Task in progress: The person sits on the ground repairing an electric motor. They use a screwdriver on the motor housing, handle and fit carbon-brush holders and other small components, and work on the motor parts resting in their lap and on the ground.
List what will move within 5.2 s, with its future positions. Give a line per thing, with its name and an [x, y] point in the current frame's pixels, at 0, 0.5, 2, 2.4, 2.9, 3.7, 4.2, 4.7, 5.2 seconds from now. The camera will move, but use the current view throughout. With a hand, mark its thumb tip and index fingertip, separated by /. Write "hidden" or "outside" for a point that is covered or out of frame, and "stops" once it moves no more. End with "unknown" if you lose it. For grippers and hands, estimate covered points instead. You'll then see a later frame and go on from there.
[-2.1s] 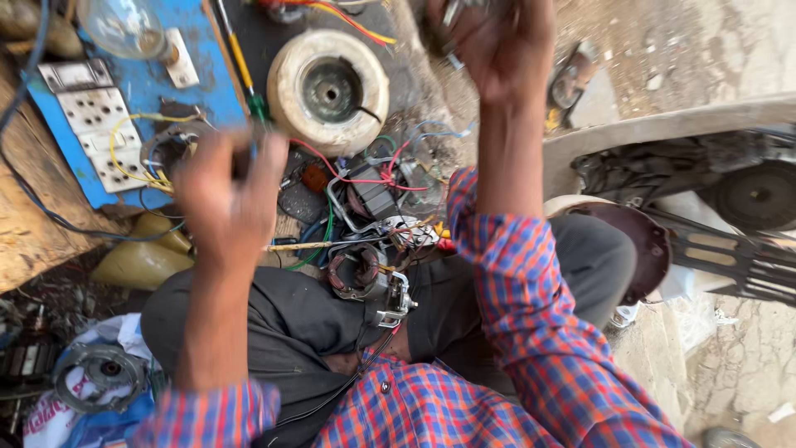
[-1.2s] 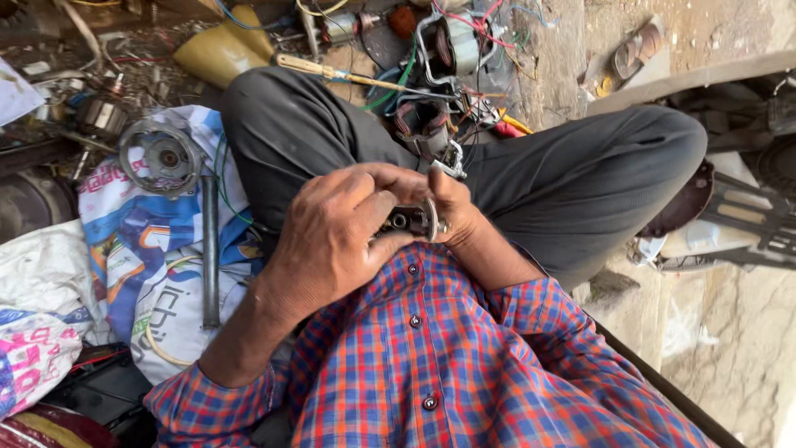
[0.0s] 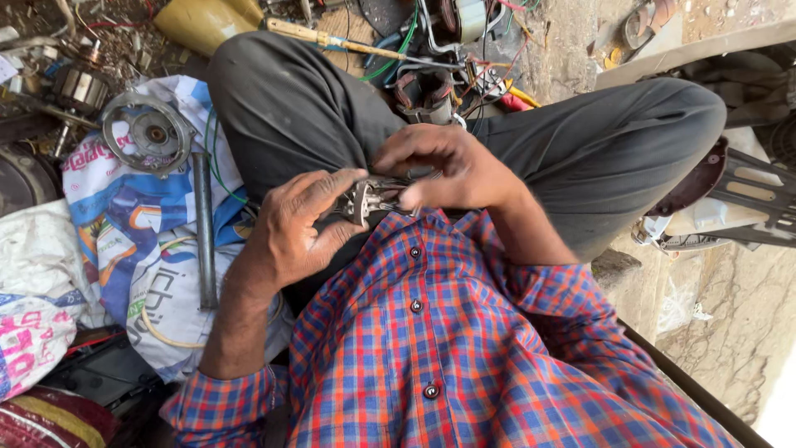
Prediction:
grey metal motor end bracket: [377, 199] [361, 193] [352, 201] [359, 180] [362, 170] [365, 175] [368, 180] [367, 183] [355, 210]
black carbon-brush holder plate: [386, 193] [363, 188] hidden hidden hidden hidden hidden hidden hidden
left hand: [364, 225]/[357, 168] [355, 220]/[345, 165] [353, 233]/[345, 173] [353, 215]/[348, 162] [374, 201]/[360, 148] [360, 189]/[348, 173] [361, 193]/[351, 174] [365, 200]/[355, 184] [363, 220]/[344, 200]
right hand: [410, 191]/[383, 164] [378, 188]/[381, 182] [356, 222]/[357, 189] [365, 212]/[366, 183] [374, 197]/[377, 176] [372, 191]/[364, 179] [368, 192]/[364, 185] [370, 199]/[361, 183] [377, 213]/[371, 197]

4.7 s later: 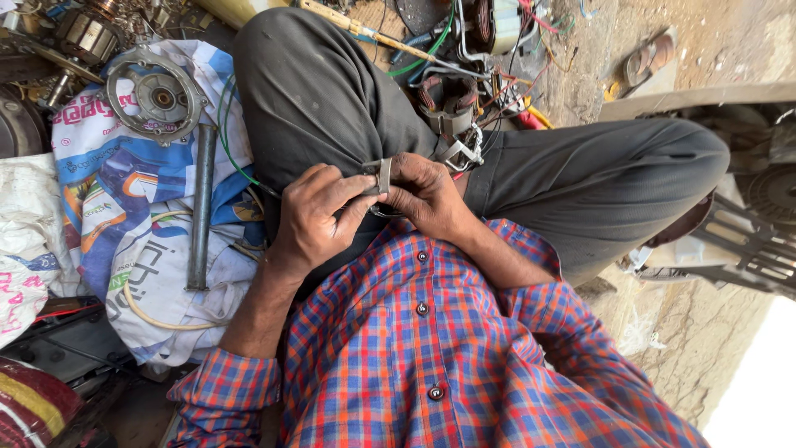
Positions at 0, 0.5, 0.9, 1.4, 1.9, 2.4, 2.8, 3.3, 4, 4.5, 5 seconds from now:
grey metal motor end bracket: [379, 182] [366, 207] [365, 200] [306, 224] [370, 213] [375, 215] [367, 229] [376, 235] [383, 229] [387, 230] [388, 238]
black carbon-brush holder plate: hidden hidden hidden [297, 221] [368, 210] [369, 219] [369, 225] [380, 224] [386, 221] [390, 223] [391, 227]
left hand: [376, 198]/[370, 181] [375, 218]/[358, 196] [371, 222]/[349, 197] [256, 207]/[258, 221] [350, 256]/[312, 214] [367, 225]/[348, 210] [354, 237]/[346, 231] [370, 236]/[360, 223] [381, 223]/[369, 228] [381, 232]/[366, 236] [393, 229]/[382, 226]
right hand: [379, 198]/[373, 181] [386, 213]/[382, 197] [388, 204]/[384, 187] [374, 239]/[359, 161] [384, 225]/[374, 181] [389, 236]/[369, 189] [392, 230]/[371, 189] [397, 228]/[373, 195] [403, 211]/[392, 191] [408, 211]/[401, 199] [406, 213]/[399, 205]

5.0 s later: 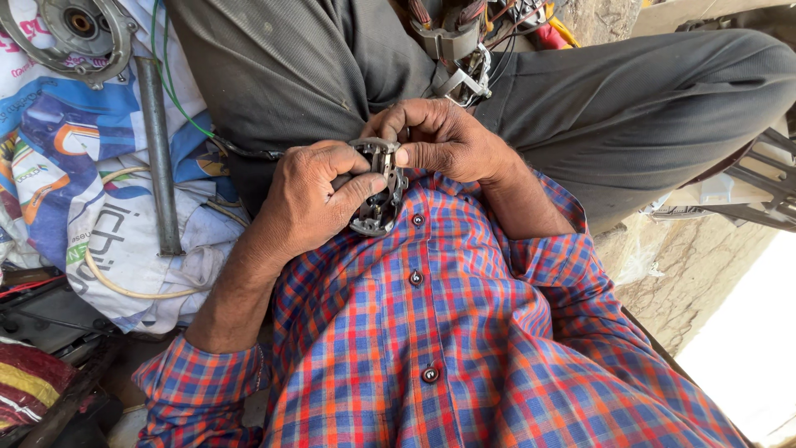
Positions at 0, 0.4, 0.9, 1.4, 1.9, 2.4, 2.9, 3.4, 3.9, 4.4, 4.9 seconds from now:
grey metal motor end bracket: [377, 187] [377, 155] [386, 124] [376, 122] [380, 119] [376, 112] [395, 106] [404, 103] [404, 95] [400, 90] [407, 93]
black carbon-brush holder plate: [379, 174] [379, 148] [384, 120] [377, 119] [381, 117] [382, 105] [400, 102] [406, 117] hidden hidden hidden
left hand: [383, 176]/[370, 173] [375, 140]/[366, 149] [385, 131]/[382, 137] [369, 128]/[365, 134] [392, 130]/[376, 132] [385, 105]/[379, 92] [399, 106]/[391, 107] [408, 113]/[394, 100] [398, 91]/[387, 91] [396, 97]/[387, 96] [398, 97]/[390, 99]
right hand: [396, 156]/[387, 147] [403, 120]/[378, 92] [427, 84]/[376, 80] [416, 88]/[367, 90] [412, 85]/[366, 85] [405, 90]/[366, 78] [422, 85]/[379, 70] [442, 98]/[396, 53] [445, 81]/[412, 57] [424, 113]/[426, 80] [411, 109]/[426, 69]

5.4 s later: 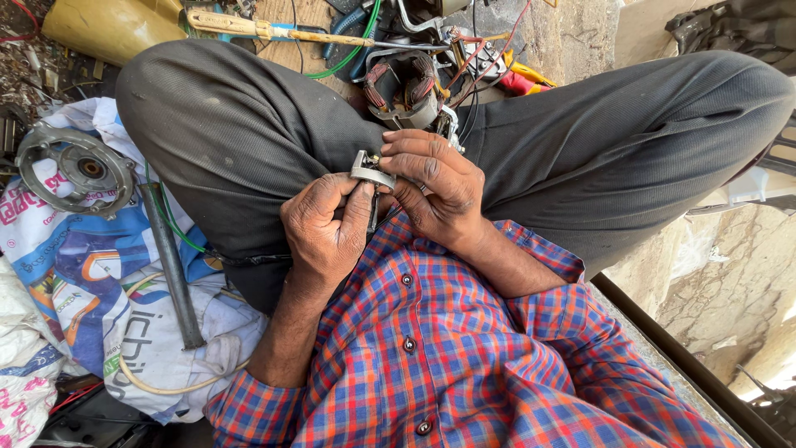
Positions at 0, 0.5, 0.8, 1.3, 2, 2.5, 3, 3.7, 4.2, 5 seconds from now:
grey metal motor end bracket: [373, 180] [372, 185] [382, 209] [403, 269] [409, 285] [387, 235] [339, 202] [100, 179] [150, 167] [150, 167]
black carbon-brush holder plate: hidden hidden [383, 208] [401, 265] [408, 277] [391, 228] [300, 207] [420, 96] [404, 61] [417, 55]
silver motor bracket with wires: [448, 127] [448, 127] [448, 127] [448, 127] [448, 127] [448, 127] [448, 127] [448, 127] [432, 144] [466, 68]
motor stator with copper windings: [402, 88] [402, 88] [402, 88] [402, 88] [402, 88] [402, 88] [402, 88] [402, 88] [402, 88] [430, 92]
left hand: [369, 181]/[362, 184] [368, 178]/[361, 188] [375, 186]/[364, 194] [415, 268]/[385, 259] [419, 300]/[404, 276] [414, 257]/[386, 232] [283, 196]/[274, 166] [404, 55]/[401, 64] [378, 25]/[373, 36] [406, 22]/[408, 32]
right hand: [376, 184]/[385, 161] [373, 187]/[386, 168] [386, 185]/[392, 174] [416, 244]/[408, 237] [439, 264]/[417, 242] [436, 200]/[395, 185] [352, 168]/[336, 147] [232, 243]/[218, 218] [421, 184]/[427, 128] [474, 85]/[484, 37]

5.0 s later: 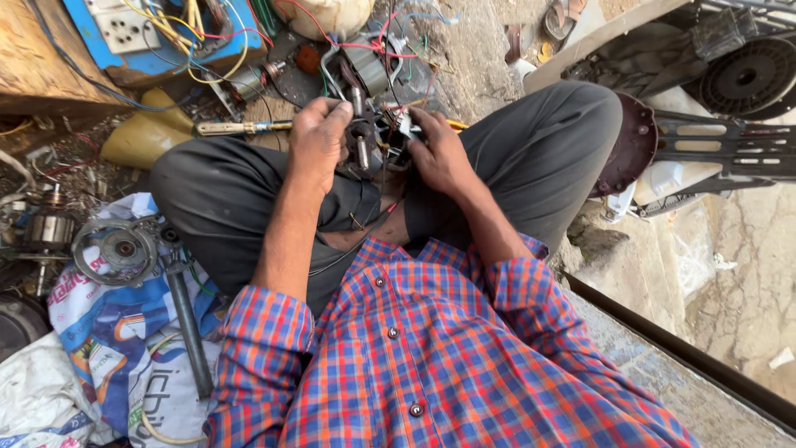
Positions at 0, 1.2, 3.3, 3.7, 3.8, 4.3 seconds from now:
black carbon-brush holder plate: [361, 128] [293, 109] [294, 144] [294, 144] hidden hidden
silver motor bracket with wires: [400, 131] [404, 122] [406, 169] [406, 165] [406, 162] [408, 141]
left hand: [348, 108]/[351, 114] [266, 97]/[271, 79] unknown
right hand: [413, 143]/[413, 108] [318, 105]/[326, 88] [424, 173]/[419, 141] [418, 159]/[413, 132] [419, 154]/[415, 127] [420, 147]/[420, 120]

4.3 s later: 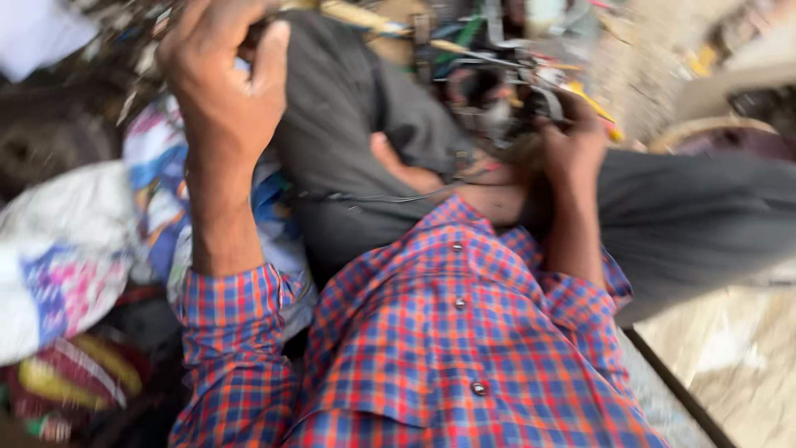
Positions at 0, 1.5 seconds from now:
silver motor bracket with wires: [535, 109] [559, 67]
left hand: [274, 38]/[267, 27] [309, 241]/[306, 238]
right hand: [541, 120]/[556, 91] [558, 73]/[579, 56]

